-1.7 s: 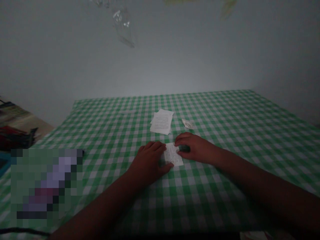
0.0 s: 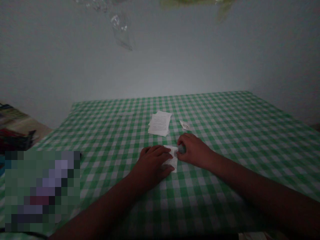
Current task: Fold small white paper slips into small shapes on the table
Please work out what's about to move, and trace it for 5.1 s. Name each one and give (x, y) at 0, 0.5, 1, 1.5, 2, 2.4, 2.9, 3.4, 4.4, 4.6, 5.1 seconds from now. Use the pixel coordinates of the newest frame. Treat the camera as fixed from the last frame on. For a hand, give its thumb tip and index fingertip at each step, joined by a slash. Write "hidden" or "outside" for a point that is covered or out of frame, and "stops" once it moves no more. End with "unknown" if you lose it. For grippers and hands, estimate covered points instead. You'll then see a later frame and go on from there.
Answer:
left hand: (172, 170)/(174, 159) (172, 170)/(174, 152) stops
right hand: (177, 153)/(178, 147) (179, 151)/(182, 144) (179, 147)/(184, 142) (180, 148)/(184, 143) (179, 156)/(181, 150) (179, 157)/(182, 150) (179, 151)/(182, 146) (179, 148)/(183, 142) (179, 164)/(182, 159) (178, 169)/(182, 162) (179, 158)/(183, 153)

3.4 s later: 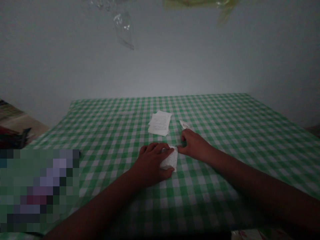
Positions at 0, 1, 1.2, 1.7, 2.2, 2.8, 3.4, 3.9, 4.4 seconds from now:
right hand: (179, 147)/(183, 142) (179, 163)/(182, 158) (178, 169)/(182, 162) (179, 158)/(183, 152) (178, 159)/(182, 153) (176, 172)/(181, 163) (178, 155)/(183, 150) (179, 149)/(185, 145) (176, 150)/(177, 148)

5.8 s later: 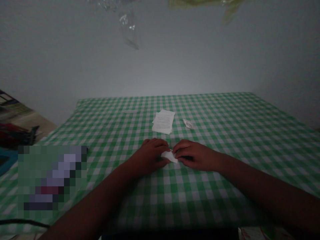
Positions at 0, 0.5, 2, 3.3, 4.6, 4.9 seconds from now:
left hand: (166, 162)/(171, 153) (167, 161)/(171, 153) (161, 156)/(167, 152) (168, 164)/(176, 155) (170, 162)/(173, 152) (170, 162)/(173, 153)
right hand: (180, 161)/(175, 162) (180, 161)/(176, 163) (176, 162)/(172, 159) (176, 162)/(174, 161) (180, 150)/(184, 146) (179, 153)/(182, 148)

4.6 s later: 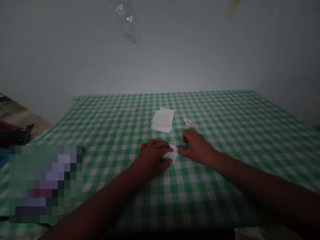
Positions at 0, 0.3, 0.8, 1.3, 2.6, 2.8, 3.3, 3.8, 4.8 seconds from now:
right hand: (180, 149)/(184, 145) (179, 152)/(183, 147) (181, 147)/(185, 143) (178, 152)/(183, 146) (177, 156)/(182, 149) (179, 152)/(183, 147) (179, 150)/(184, 145) (179, 152)/(183, 147) (174, 160)/(171, 153)

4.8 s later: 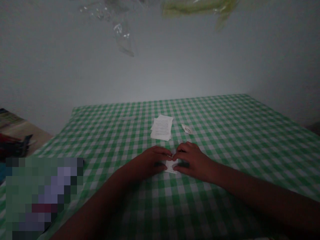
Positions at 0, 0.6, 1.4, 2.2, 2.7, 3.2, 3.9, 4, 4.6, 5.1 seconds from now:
left hand: (166, 170)/(174, 162) (170, 173)/(174, 162) (174, 175)/(179, 160) (171, 171)/(178, 157) (171, 172)/(178, 157) (171, 172)/(178, 157) (172, 172)/(174, 155) (172, 172)/(174, 155) (170, 170)/(170, 156) (174, 165)/(174, 146)
right hand: (175, 168)/(172, 161) (179, 159)/(178, 152) (178, 170)/(179, 162) (179, 171)/(180, 161) (180, 172)/(180, 163) (180, 157)/(183, 152) (180, 158)/(183, 154) (180, 156)/(184, 151) (177, 175)/(168, 160) (177, 172)/(170, 155)

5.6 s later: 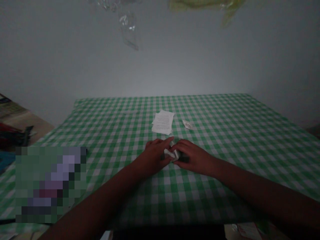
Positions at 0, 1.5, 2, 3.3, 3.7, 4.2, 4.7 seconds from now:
left hand: (171, 158)/(174, 138) (171, 162)/(174, 156) (171, 160)/(172, 157) (174, 161)/(172, 155) (174, 160)/(172, 155) (173, 158)/(173, 155) (174, 160)/(175, 151)
right hand: (177, 162)/(171, 153) (180, 158)/(178, 158) (182, 164)/(177, 157) (180, 170)/(176, 154) stops

